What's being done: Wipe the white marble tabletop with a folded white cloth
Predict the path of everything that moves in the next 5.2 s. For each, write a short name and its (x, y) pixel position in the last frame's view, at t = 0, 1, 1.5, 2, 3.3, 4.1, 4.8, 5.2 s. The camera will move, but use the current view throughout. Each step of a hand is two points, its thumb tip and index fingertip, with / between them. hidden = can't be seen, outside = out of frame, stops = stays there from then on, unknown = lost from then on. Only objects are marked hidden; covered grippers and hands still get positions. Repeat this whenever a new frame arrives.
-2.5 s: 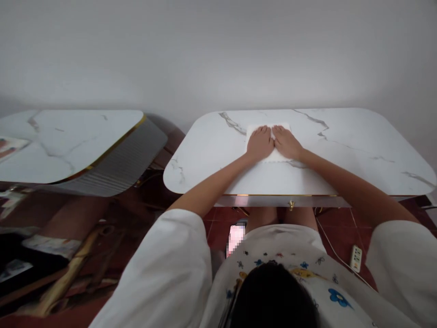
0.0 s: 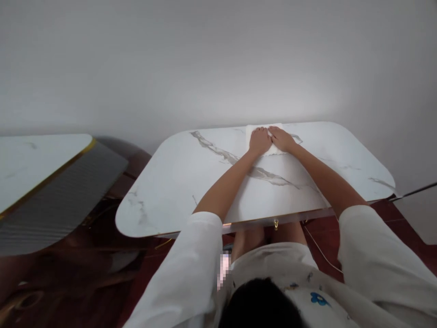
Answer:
folded white cloth: (266, 139) (286, 150) (292, 191) (315, 169) (309, 141) (337, 179) (305, 138) (308, 129)
left hand: (267, 136)/(269, 134) (287, 145)/(290, 140) (296, 187)/(296, 170) (319, 165)/(316, 154) (314, 139)/(313, 131) (343, 176)/(339, 162) (310, 134)/(308, 128) (314, 124)/(311, 121)
right hand: (271, 136)/(267, 129) (289, 146)/(288, 137) (299, 188)/(293, 171) (319, 165)/(313, 153) (314, 138)/(311, 131) (342, 175)/(334, 161) (308, 133)/(303, 127) (312, 124)/(308, 119)

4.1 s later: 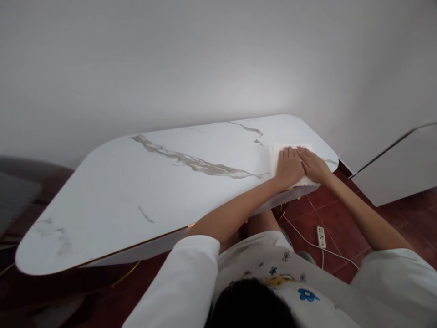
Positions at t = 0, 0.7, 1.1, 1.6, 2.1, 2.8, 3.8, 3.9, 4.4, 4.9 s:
folded white cloth: (296, 165) (266, 132) (269, 122) (290, 137) (312, 159) (300, 130) (214, 130) (198, 131) (140, 138) (88, 177)
left hand: (299, 161)/(295, 149) (269, 127)/(268, 122) (273, 118)/(271, 115) (293, 133)/(290, 126) (314, 152)/(309, 143) (304, 125)/(301, 123) (210, 127)/(214, 122) (192, 129)/(198, 124) (132, 135)/(141, 129) (75, 177)/(85, 162)
right hand: (299, 161)/(293, 149) (268, 126)/(264, 121) (272, 118)/(268, 113) (294, 133)/(289, 126) (315, 153)/(308, 143) (305, 126)/(301, 121) (215, 125)/(214, 124) (197, 127)/(198, 125) (136, 133)/(141, 130) (80, 173)/(86, 160)

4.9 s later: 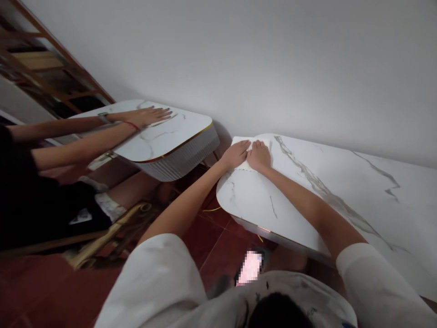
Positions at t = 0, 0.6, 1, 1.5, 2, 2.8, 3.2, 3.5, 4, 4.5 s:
folded white cloth: (249, 153) (245, 186) (261, 162) (270, 141) (284, 150) (265, 200) (290, 174) (289, 153) (304, 146) (305, 167)
left hand: (246, 151)/(251, 143) (244, 184)/(246, 170) (260, 160)/(265, 150) (268, 136)/(273, 132) (281, 147)/(286, 141) (263, 197)/(267, 181) (289, 170)/(292, 161) (289, 149)/(293, 144) (305, 141)/(308, 139) (305, 163)/(309, 155)
right hand: (250, 150)/(253, 142) (249, 183)/(250, 168) (266, 158)/(268, 149) (273, 137)/(275, 132) (285, 148)/(290, 140) (270, 199)/(270, 181) (295, 172)/(294, 160) (294, 150)/(293, 142) (308, 143)/(309, 136) (308, 166)/(312, 156)

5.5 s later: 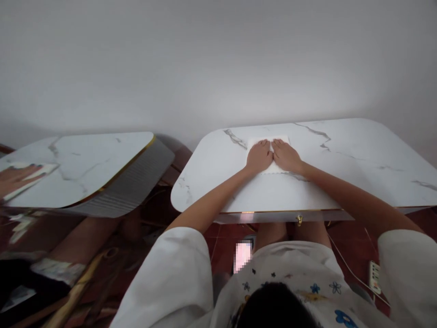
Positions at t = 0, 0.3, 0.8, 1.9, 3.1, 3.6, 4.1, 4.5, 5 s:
folded white cloth: (270, 155) (261, 139) (271, 128) (291, 189) (290, 128) (301, 145) (299, 183) (330, 184) (303, 137)
left hand: (269, 151)/(270, 142) (260, 136)/(262, 131) (270, 125)/(272, 123) (293, 186)/(291, 169) (291, 125)/(293, 122) (301, 142)/(303, 134) (301, 178)/(301, 164) (326, 175)/(326, 165) (303, 132)/(304, 129)
right hand: (274, 152)/(272, 142) (264, 136)/(263, 129) (274, 126)/(273, 120) (298, 186)/(292, 170) (294, 125)/(292, 119) (304, 143)/(302, 133) (306, 179)/(301, 164) (334, 176)/(325, 162) (308, 133)/(303, 126)

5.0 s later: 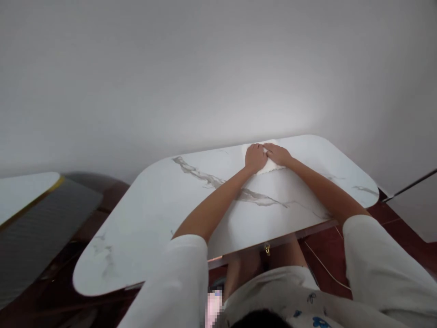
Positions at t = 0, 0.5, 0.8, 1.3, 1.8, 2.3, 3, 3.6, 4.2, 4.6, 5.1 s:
folded white cloth: (264, 157) (282, 154) (287, 166) (311, 203) (306, 168) (274, 148) (301, 161) (330, 192) (308, 157) (294, 144) (319, 147)
left hand: (263, 152)/(264, 149) (284, 149)/(284, 146) (287, 160)/(288, 156) (314, 198)/(309, 179) (308, 163)/(305, 154) (277, 144)/(275, 139) (306, 157)/(302, 148) (337, 186)/(327, 172) (313, 152)/(309, 145) (299, 138)/(294, 135) (325, 142)/(318, 135)
right hand: (268, 152)/(262, 146) (287, 149)/(283, 142) (291, 161)/(287, 152) (318, 195)/(307, 180) (312, 163)/(305, 154) (281, 143)/(274, 138) (308, 156)/(301, 148) (335, 183)/(325, 171) (315, 151)/(308, 145) (300, 138)/(292, 134) (326, 143)/(318, 137)

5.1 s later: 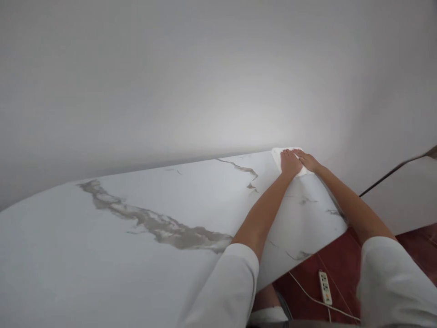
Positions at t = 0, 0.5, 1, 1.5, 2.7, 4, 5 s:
folded white cloth: (292, 162) (317, 200) (240, 252) outside (103, 189) (105, 218) (108, 246)
left hand: (298, 158)/(291, 151) (322, 193)/(314, 178) (245, 249)/(240, 221) outside (93, 186)/(109, 176) (93, 214)/(111, 198) (97, 246)/(112, 218)
right hand: (299, 158)/(291, 152) (323, 190)/(312, 179) (251, 240)/(242, 218) outside (95, 186)/(108, 176) (100, 212)/(100, 197) (100, 249)/(110, 220)

